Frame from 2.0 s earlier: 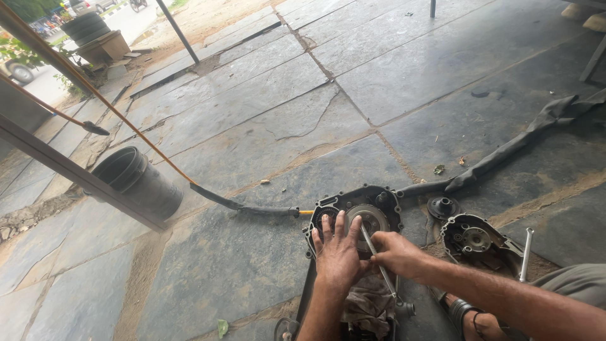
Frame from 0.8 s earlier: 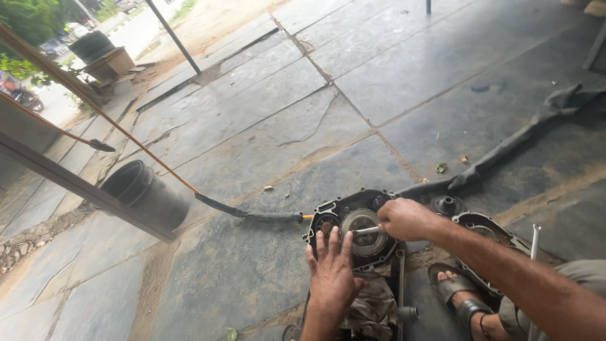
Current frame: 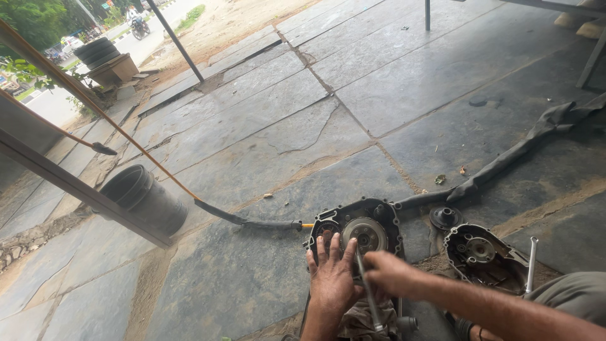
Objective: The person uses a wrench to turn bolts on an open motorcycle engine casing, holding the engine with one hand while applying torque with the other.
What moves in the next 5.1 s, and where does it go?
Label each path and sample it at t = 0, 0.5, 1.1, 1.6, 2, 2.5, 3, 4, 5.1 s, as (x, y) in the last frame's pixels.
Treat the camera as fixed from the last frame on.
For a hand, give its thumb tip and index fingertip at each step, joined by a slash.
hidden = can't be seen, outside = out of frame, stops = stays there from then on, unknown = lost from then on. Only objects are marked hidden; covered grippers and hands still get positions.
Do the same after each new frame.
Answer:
silver double-ended ring wrench: (367, 289) (389, 270) (391, 230) (382, 295) (408, 250) (398, 226) (381, 307) (388, 286) (387, 254)
left hand: (368, 294)/(351, 240) (364, 293)/(349, 239) (369, 306)/(353, 250) (368, 302)/(357, 248) (374, 300)/(366, 247) (379, 300)/(363, 247) (374, 298)/(367, 246) (384, 291)/(369, 239) (375, 284)/(349, 229)
right hand: (365, 273)/(365, 277) (381, 265)/(376, 267) (383, 231)/(386, 236) (373, 282)/(370, 284) (400, 247)/(392, 251) (383, 231)/(383, 236) (374, 280)/(368, 281) (380, 266)/(376, 265) (376, 249)/(371, 251)

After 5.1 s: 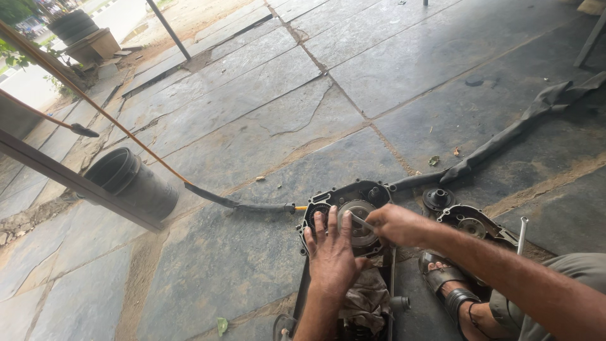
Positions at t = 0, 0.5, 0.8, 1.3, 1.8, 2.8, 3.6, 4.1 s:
silver double-ended ring wrench: (383, 236) (389, 208) (390, 211) (390, 217) (380, 248) (374, 263) (368, 272) (377, 267)
left hand: (371, 266)/(346, 212) (368, 266)/(343, 217) (357, 262)/(327, 212) (368, 272)/(348, 218) (365, 264)/(347, 215) (368, 268)/(348, 219) (364, 280)/(345, 228) (366, 281)/(343, 228)
right hand: (373, 232)/(368, 234) (371, 215)/(382, 214) (377, 211)/(383, 210) (376, 217)/(384, 218) (370, 245)/(365, 246) (364, 247)/(363, 244) (365, 261)/(361, 260) (374, 265)/(372, 272)

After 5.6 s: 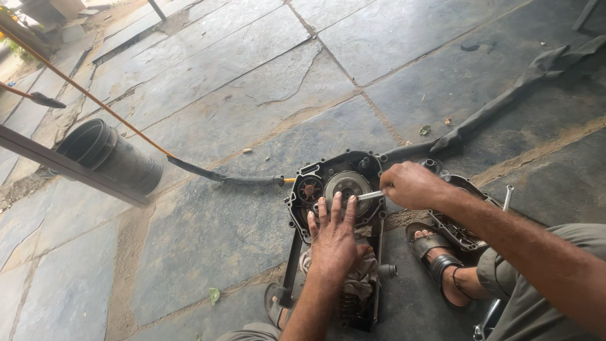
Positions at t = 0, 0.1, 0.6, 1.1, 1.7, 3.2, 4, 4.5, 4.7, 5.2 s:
silver double-ended ring wrench: (395, 191) (394, 180) (369, 246) (399, 186) (393, 206) (370, 213) (379, 178) (362, 230) (351, 235) (380, 196)
left hand: (371, 252)/(352, 195) (372, 253)/(352, 196) (359, 252)/(348, 196) (361, 246)/(333, 189) (371, 244)/(357, 189) (352, 229)/(337, 178) (349, 229)/(334, 183) (338, 229)/(339, 181) (340, 244)/(340, 191) (336, 235)/(332, 192)
right hand: (388, 192)/(384, 192) (384, 183)/(384, 184) (368, 233)/(366, 236) (384, 187)/(379, 189) (379, 203)/(377, 208) (366, 212)/(362, 214) (372, 176)/(366, 178) (356, 220)/(353, 228) (345, 236)/(342, 243) (377, 198)/(371, 198)

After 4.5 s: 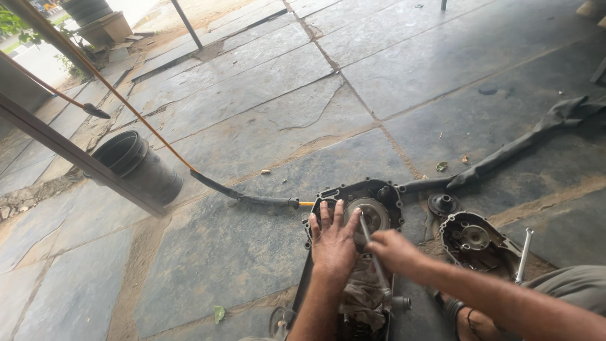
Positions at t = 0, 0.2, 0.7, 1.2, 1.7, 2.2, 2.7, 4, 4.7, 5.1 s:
silver double-ended ring wrench: (375, 256) (364, 260) (395, 223) (398, 211) (360, 272) (396, 246) (400, 222) (411, 222) (387, 265) (411, 229)
left hand: (352, 253)/(355, 206) (353, 268)/(356, 215) (350, 258)/(348, 215) (359, 266)/(351, 220) (356, 262)/(352, 219) (362, 268)/(355, 227) (370, 270)/(356, 225) (370, 271)/(355, 219) (373, 276)/(369, 223) (373, 277)/(355, 218)
right hand: (370, 245)/(366, 253) (358, 260)/(355, 267) (392, 224)/(386, 225) (390, 213)/(396, 214) (358, 269)/(354, 273) (404, 250)/(402, 257) (406, 224)/(401, 222) (396, 220)/(406, 226) (378, 244)/(377, 250) (392, 226)/(392, 226)

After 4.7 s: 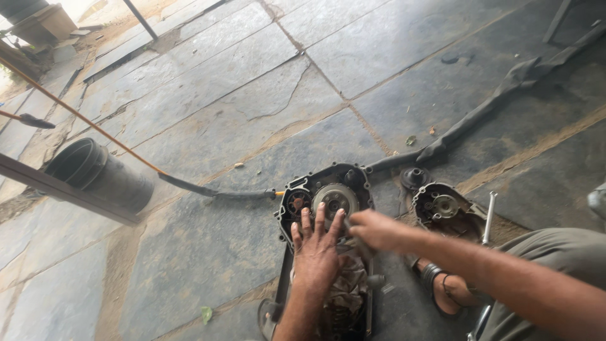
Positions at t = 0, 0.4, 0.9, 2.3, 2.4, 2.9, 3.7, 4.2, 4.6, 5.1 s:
silver double-ended ring wrench: (361, 248) (381, 211) (384, 194) (385, 191) (383, 189) (362, 228) (386, 184) (382, 191) (379, 213) (392, 187)
left hand: (348, 261)/(340, 209) (348, 262)/(325, 206) (352, 268)/(334, 211) (350, 266)/(323, 210) stops
right hand: (351, 229)/(351, 235) (362, 210)/(363, 210) (359, 198)/(365, 197) (360, 195)/(364, 195) (358, 195)/(362, 194) (347, 212)/(352, 224) (366, 188)/(369, 186) (364, 191)/(370, 192) (365, 202)/(366, 212) (372, 192)/(381, 192)

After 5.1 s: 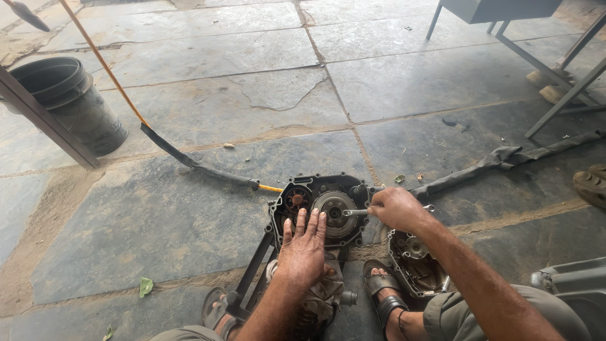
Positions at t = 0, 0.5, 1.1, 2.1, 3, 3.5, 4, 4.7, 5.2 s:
silver double-ended ring wrench: (388, 211) (375, 224) (371, 213) (365, 228) (375, 234) (373, 229) (354, 244) (385, 214) (345, 266)
right hand: (369, 210)/(375, 213) (359, 213)/(360, 221) (354, 207)/(365, 216) (353, 221)/(358, 230) (365, 228)/(362, 234) (361, 227)/(363, 231) (353, 240)/(350, 247) (372, 217)/(377, 215) (344, 246)/(339, 255)

